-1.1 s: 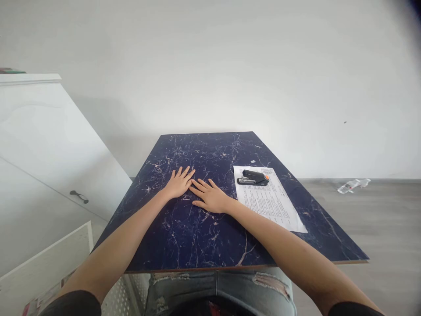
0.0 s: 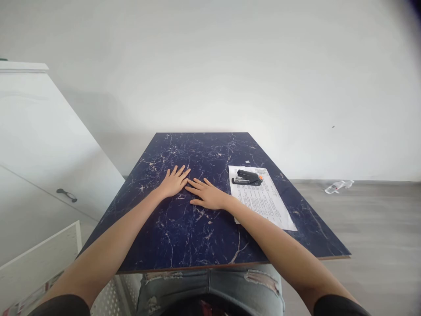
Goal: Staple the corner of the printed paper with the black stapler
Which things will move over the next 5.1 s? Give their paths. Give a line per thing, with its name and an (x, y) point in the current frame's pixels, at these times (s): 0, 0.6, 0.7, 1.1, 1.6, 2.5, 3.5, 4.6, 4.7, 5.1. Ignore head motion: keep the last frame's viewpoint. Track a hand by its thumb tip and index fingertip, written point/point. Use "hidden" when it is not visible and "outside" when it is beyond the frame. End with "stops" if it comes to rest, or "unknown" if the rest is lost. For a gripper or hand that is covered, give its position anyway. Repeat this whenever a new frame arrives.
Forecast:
black stapler: (247, 178) (245, 178) (245, 178) (219, 180) (165, 188) (165, 188) (165, 188) (163, 187) (164, 188) (181, 189)
printed paper sheets: (259, 197) (259, 197) (259, 197) (231, 201) (174, 212) (170, 213) (170, 213) (170, 213) (170, 214) (189, 215)
small strip of staples: (247, 162) (247, 162) (247, 162) (247, 162) (247, 162) hidden (192, 163) (172, 163) stops
left hand: (188, 179)/(190, 170) (161, 166)/(159, 162) (146, 167)/(136, 167) (143, 168)/(134, 172) (143, 169)/(133, 173) (143, 169)/(133, 172) (143, 169)/(133, 172) (143, 169)/(133, 173) (143, 169)/(133, 173) (161, 166)/(162, 167)
right hand: (190, 204)/(184, 188) (254, 183)/(248, 173) (257, 185)/(253, 181) (229, 184)/(226, 181) (174, 194)/(168, 186) (241, 163)/(240, 161) (191, 165)/(191, 157) (162, 198)/(162, 180) (165, 200)/(165, 189) (183, 200)/(182, 191)

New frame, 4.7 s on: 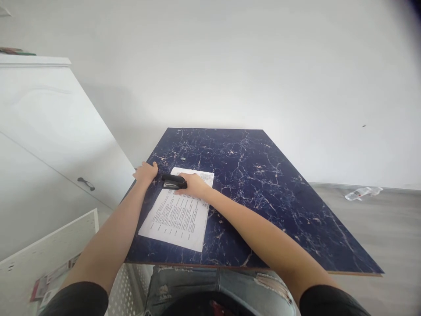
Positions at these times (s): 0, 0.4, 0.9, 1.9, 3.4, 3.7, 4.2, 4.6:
black stapler: (174, 182) (191, 184) (211, 179) (247, 177) (246, 185) (244, 185) stops
printed paper sheets: (180, 208) (199, 211) (211, 218) (216, 212) (216, 219) stops
left hand: (155, 162)/(146, 166) (173, 160)/(174, 161) (203, 180)/(207, 171) (206, 177)/(210, 176) stops
right hand: (176, 194)/(176, 183) (194, 195)/(193, 186) (216, 181)/(210, 176) (246, 177)/(241, 171) (237, 178)/(233, 172) (234, 177)/(229, 172) (234, 177)/(227, 171) (231, 178)/(226, 171)

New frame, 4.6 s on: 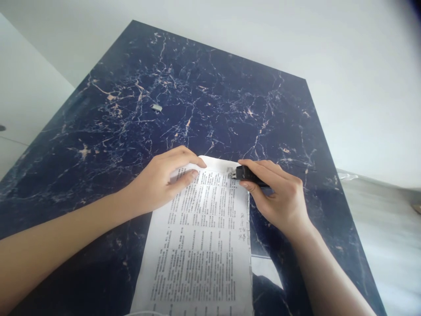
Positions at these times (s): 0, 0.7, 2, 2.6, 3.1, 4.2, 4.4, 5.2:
black stapler: (251, 176) (244, 176) (266, 160) (277, 157) (233, 170) (217, 184) stops
printed paper sheets: (201, 233) (201, 236) (206, 240) (209, 231) (225, 209) (221, 207) stops
left hand: (196, 172)/(205, 168) (196, 174)/(205, 169) (195, 175)/(206, 169) (193, 210)/(214, 198) (199, 210)/(208, 157) unknown
right hand: (245, 179)/(238, 163) (241, 179)/(232, 166) (269, 161)/(262, 151) (285, 165)/(288, 160) (246, 181)/(248, 169) (253, 169)/(239, 155) (253, 168)/(238, 156) (256, 169)/(238, 171)

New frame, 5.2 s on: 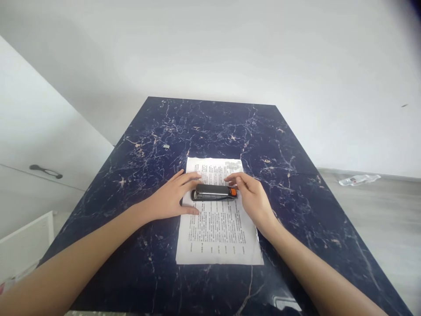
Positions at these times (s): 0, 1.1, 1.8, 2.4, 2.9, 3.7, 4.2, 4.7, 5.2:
black stapler: (214, 192) (210, 193) (212, 196) (216, 190) (233, 176) (214, 188) stops
small strip of staples: hidden hidden hidden (188, 173) (182, 169) (197, 197) (202, 207) (216, 191) (273, 161)
left hand: (200, 215)/(208, 184) (162, 158)/(177, 158) (180, 166)/(197, 168) (189, 174)/(198, 171) (181, 171)/(188, 168) (197, 201)/(203, 205) (199, 208)/(198, 221) (195, 201)/(202, 208) (167, 159)/(171, 158)
right hand: (237, 177)/(226, 181) (225, 189)/(223, 181) (226, 206)/(208, 207) (224, 203)/(213, 209) (236, 182)/(239, 180) (208, 213)/(205, 196) (210, 212)/(204, 207) (226, 194)/(218, 190) (276, 161)/(277, 162)

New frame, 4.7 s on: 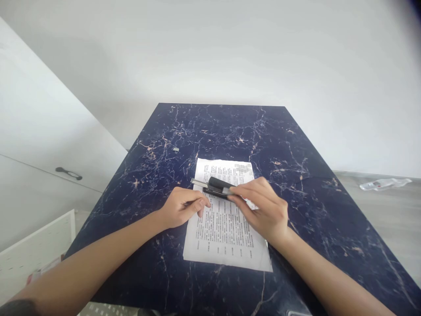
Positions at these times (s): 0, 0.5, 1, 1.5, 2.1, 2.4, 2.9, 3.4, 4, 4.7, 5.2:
black stapler: (222, 188) (222, 188) (222, 188) (222, 188) (222, 188) (224, 190) (224, 190) (224, 190) (224, 191) (220, 196) (278, 200)
printed paper sheets: (226, 212) (226, 212) (226, 212) (226, 212) (226, 212) (226, 212) (226, 212) (226, 212) (226, 212) (226, 214) (284, 223)
small strip of staples: (176, 149) (176, 149) (176, 157) (177, 165) (201, 182) (202, 184) (202, 184) (202, 183) hidden hidden hidden
small strip of staples: (226, 190) (284, 162) stops
left hand: (206, 201)/(212, 208) (178, 161)/(181, 160) (175, 161)/(180, 156) (177, 158)/(181, 159) (200, 182)/(204, 178) (203, 186)/(207, 184) (203, 186)/(205, 183) (202, 186)/(205, 184) (193, 190)/(201, 186) (197, 177)/(198, 173) (188, 163)/(189, 167)
right hand: (236, 195)/(228, 191) (287, 162)/(288, 164) (289, 158)/(286, 158) (248, 177)/(242, 179) (250, 180)/(245, 183) (242, 185)/(237, 187) (240, 187)/(235, 189) (241, 186)/(236, 189) (232, 197)/(227, 189) (224, 205)/(217, 189) (284, 216)/(276, 198)

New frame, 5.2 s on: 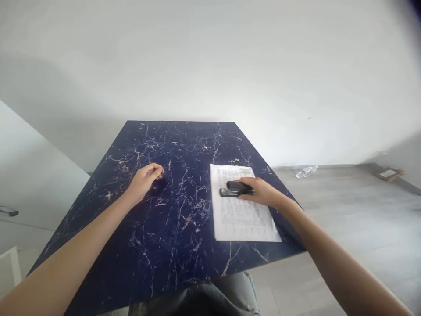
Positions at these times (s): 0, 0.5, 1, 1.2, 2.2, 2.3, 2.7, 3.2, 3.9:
black stapler: (237, 189) (248, 186) (248, 186) (242, 187) (140, 205) stops
printed paper sheets: (241, 203) (253, 201) (253, 201) (247, 202) (139, 226) stops
small strip of staples: (237, 160) (237, 160) (237, 160) (237, 160) (237, 160) (235, 163) (170, 164) (132, 167) (122, 171)
left hand: (163, 169)/(164, 173) (164, 170)/(165, 175) (157, 167)/(160, 171) (130, 164)/(132, 164) (108, 172)/(104, 178) (108, 173)/(104, 178) (109, 173)/(105, 177) (109, 174)/(104, 177) (82, 198)/(102, 194)
right hand: (239, 196)/(233, 185) (281, 166)/(278, 176) (256, 188)/(248, 176) (241, 194)/(234, 178) (231, 159)/(232, 156) (238, 162)/(237, 160) (177, 164)/(175, 163) (137, 165)/(136, 163) (149, 194)/(146, 198)

